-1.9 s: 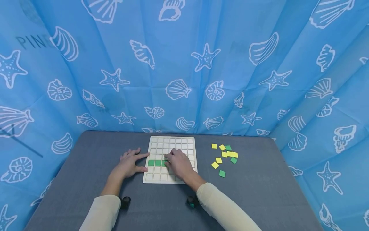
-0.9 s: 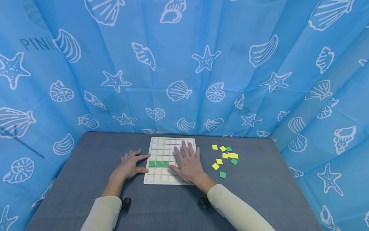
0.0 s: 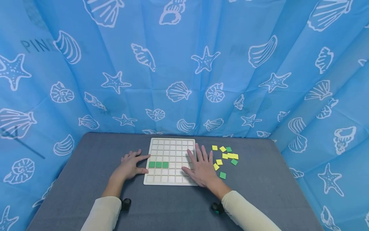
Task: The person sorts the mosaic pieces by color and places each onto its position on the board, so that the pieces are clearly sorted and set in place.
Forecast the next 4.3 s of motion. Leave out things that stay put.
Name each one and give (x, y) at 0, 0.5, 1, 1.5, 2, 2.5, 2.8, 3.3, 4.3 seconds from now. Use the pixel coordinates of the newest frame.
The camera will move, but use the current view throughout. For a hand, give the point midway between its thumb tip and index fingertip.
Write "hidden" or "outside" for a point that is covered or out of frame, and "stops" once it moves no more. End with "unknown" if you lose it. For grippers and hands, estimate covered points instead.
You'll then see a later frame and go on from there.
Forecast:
green square tile: (223, 175) (223, 175) (223, 175) (223, 175) (223, 175) (223, 174) (223, 174) (222, 173) (209, 168)
right hand: (188, 159) (196, 162) (207, 163) (217, 165) (225, 168) (226, 173) (227, 176) (225, 176) (214, 168)

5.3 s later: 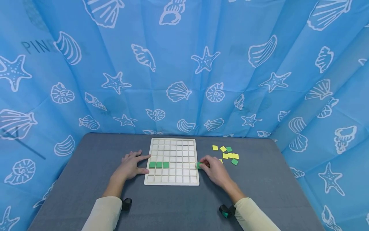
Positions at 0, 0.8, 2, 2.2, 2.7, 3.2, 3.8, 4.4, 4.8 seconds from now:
green square tile: (199, 166) (188, 164) (173, 164) stops
right hand: (203, 164) (192, 163) (177, 162) (176, 163) (176, 164) (176, 162) (178, 158) (187, 155) (194, 155)

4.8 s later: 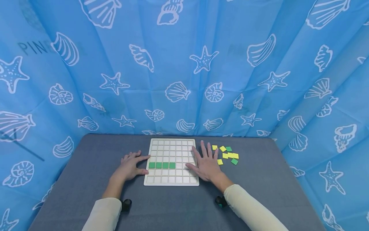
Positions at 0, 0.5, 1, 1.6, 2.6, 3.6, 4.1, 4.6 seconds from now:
green square tile: (235, 162) (235, 162) hidden hidden (234, 161) (235, 161) (233, 157) (225, 157)

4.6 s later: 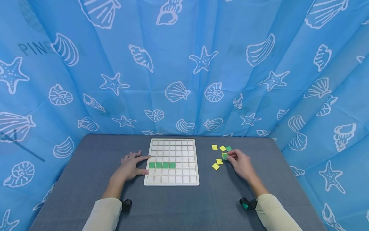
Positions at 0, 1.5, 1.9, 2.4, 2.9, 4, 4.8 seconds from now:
green square tile: (225, 157) (196, 159) (190, 160) (184, 162) (180, 165) stops
right hand: (231, 155) (201, 158) (196, 159) (189, 160) (184, 163) (182, 165) (184, 156)

